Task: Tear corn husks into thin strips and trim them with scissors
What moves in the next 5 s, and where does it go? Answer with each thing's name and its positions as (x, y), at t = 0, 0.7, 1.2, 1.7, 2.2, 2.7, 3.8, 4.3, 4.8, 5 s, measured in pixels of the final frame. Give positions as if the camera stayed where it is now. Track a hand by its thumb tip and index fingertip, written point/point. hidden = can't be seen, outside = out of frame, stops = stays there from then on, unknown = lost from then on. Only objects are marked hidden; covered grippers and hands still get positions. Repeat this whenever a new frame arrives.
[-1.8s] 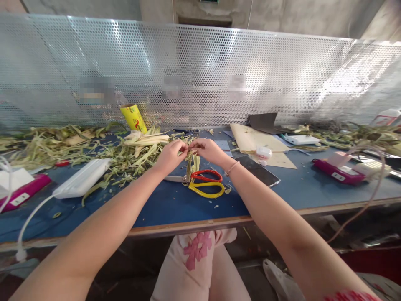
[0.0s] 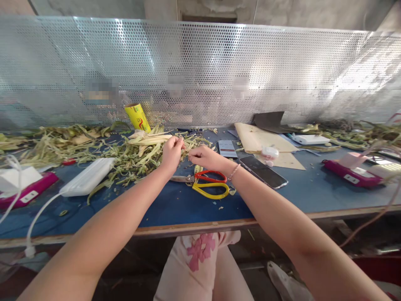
scissors with red and yellow handles: (203, 183) (203, 183) (203, 183) (203, 183) (203, 183) (203, 183) (201, 183) (202, 166) (199, 152) (197, 153)
small green corn husk piece: (185, 151) (187, 154) (186, 153) (186, 155) (186, 155) (190, 150) (172, 141) (159, 136) (162, 141) (164, 141)
left hand: (181, 139)/(181, 146) (185, 142)/(184, 149) (186, 140)/(182, 148) (183, 143)/(179, 149) (184, 142)/(179, 147) (186, 137)/(189, 151) (176, 141)/(173, 142) (163, 132)/(160, 134) (163, 136)/(161, 138) (161, 134)/(161, 137)
right hand: (191, 159)/(200, 160) (192, 164)/(200, 164) (188, 158)/(196, 161) (187, 160)/(197, 162) (185, 160)/(193, 166) (190, 148)/(199, 154) (207, 190)/(210, 184) (205, 173)/(208, 172) (191, 158)/(200, 159) (189, 159)/(198, 160)

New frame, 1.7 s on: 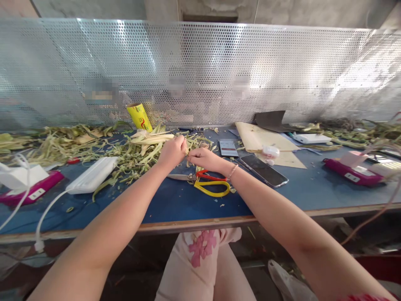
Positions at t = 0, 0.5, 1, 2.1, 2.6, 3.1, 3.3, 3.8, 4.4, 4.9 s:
scissors with red and yellow handles: (204, 181) (204, 181) (204, 181) (203, 181) (203, 164) (200, 150) stops
small green corn husk piece: (187, 154) (187, 154) (192, 149) (173, 140) (161, 136) (164, 140) (166, 140) (169, 139) (169, 139) (167, 133)
left hand: (185, 142)/(181, 148) (185, 141)/(181, 146) (187, 136)/(190, 150) (178, 140)/(174, 141) (165, 131)/(161, 134) (165, 135)/(163, 137) (163, 133)/(162, 137) (167, 136)/(168, 138) (169, 133)/(167, 138) (170, 132)/(167, 138)
right hand: (188, 159)/(198, 161) (186, 159)/(194, 165) (191, 147)/(200, 152) (208, 188)/(211, 182) (207, 171)/(209, 170) (192, 157)/(202, 158) (191, 158)/(199, 159) (189, 157)/(201, 160) (189, 157)/(200, 158) (191, 155)/(198, 156)

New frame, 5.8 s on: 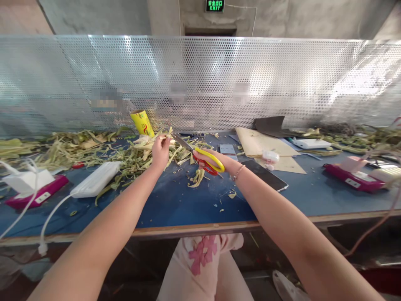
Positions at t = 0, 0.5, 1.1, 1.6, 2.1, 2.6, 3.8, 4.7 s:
left hand: (169, 136)/(168, 138) (169, 136)/(168, 136) (169, 136)/(168, 136) (172, 137)/(172, 140) (172, 139)/(173, 142) (173, 138)/(173, 144) (177, 141)/(168, 133) (175, 145)/(171, 131)
right hand: (190, 154)/(198, 161) (192, 146)/(198, 160) (196, 143)/(198, 160) (193, 146)/(197, 161) (191, 150)/(198, 163) (192, 147)/(201, 161) (202, 154)/(205, 148) (203, 154)/(206, 148)

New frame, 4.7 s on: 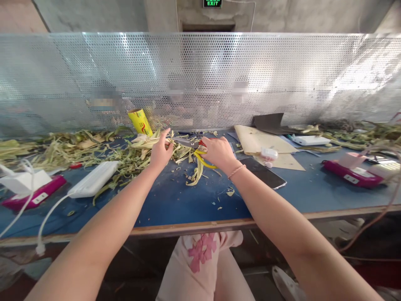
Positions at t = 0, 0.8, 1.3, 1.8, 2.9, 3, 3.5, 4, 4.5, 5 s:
left hand: (173, 144)/(169, 130) (172, 140)/(168, 136) (173, 139)/(168, 140) (173, 139)/(170, 142) (175, 141)/(172, 144) (175, 141)/(172, 144) (177, 141)/(173, 143) (180, 142)/(177, 141) (176, 144)/(176, 140) (173, 139)/(168, 139)
right hand: (201, 152)/(204, 146) (198, 151)/(207, 150) (192, 156)/(203, 155) (191, 156)/(203, 156) (191, 156)/(201, 157) (191, 155)/(201, 156) (194, 148)/(204, 151) (195, 149)/(205, 148) (197, 149)/(207, 148) (194, 149)/(204, 149)

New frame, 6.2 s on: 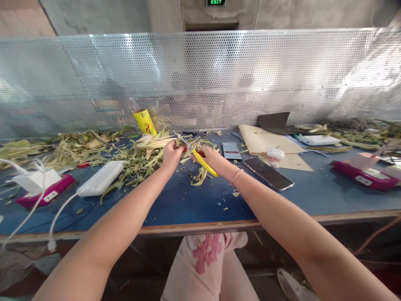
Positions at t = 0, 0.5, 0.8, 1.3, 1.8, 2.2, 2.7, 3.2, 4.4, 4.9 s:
scissors with red and yellow handles: (197, 155) (200, 151) (200, 151) (202, 154) (201, 156) (200, 156) (200, 157) (200, 156) (204, 150) (204, 143)
small green corn husk piece: (179, 142) (179, 139) (175, 139) (166, 136) (168, 135) (171, 135) (170, 136) (171, 136) (173, 140) (183, 146)
left hand: (186, 144)/(184, 144) (180, 139)/(176, 140) (180, 140)/(177, 141) (170, 138)/(166, 137) (172, 138)/(169, 137) (173, 138)/(170, 136) (172, 138)/(169, 136) (173, 138)/(170, 136) (169, 139)/(164, 137) (182, 144)/(177, 144)
right hand: (190, 156)/(199, 158) (194, 153)/(205, 154) (195, 153)/(205, 155) (196, 159)/(207, 154) (196, 160)/(205, 155) (195, 161)/(205, 156) (196, 161)/(205, 156) (196, 159)/(205, 156) (199, 150)/(210, 152) (198, 148)/(207, 146)

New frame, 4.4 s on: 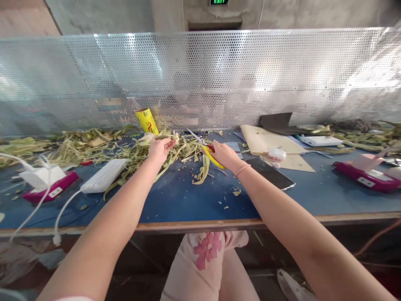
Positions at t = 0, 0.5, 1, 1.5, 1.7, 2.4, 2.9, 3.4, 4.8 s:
scissors with red and yellow handles: (206, 149) (205, 143) (213, 136) (212, 137) (211, 138) (212, 137) (212, 137) (216, 132) (208, 141)
small green corn husk piece: (175, 139) (184, 145) (199, 148) (200, 145) (199, 147) (199, 143) (199, 143) (200, 148) (173, 139)
left hand: (171, 138)/(166, 136) (184, 143)/(178, 143) (198, 149)/(191, 149) (199, 148)/(198, 143) (198, 148)/(198, 145) (198, 140)/(198, 145) (198, 141)/(197, 145) (199, 147)/(201, 144) (179, 133)/(170, 136)
right hand: (201, 150)/(211, 151) (199, 147)/(208, 146) (203, 140)/(212, 138) (201, 140)/(213, 137) (200, 141)/(212, 137) (199, 141)/(212, 137) (199, 140)/(213, 137) (203, 137)/(216, 135) (199, 141)/(208, 145)

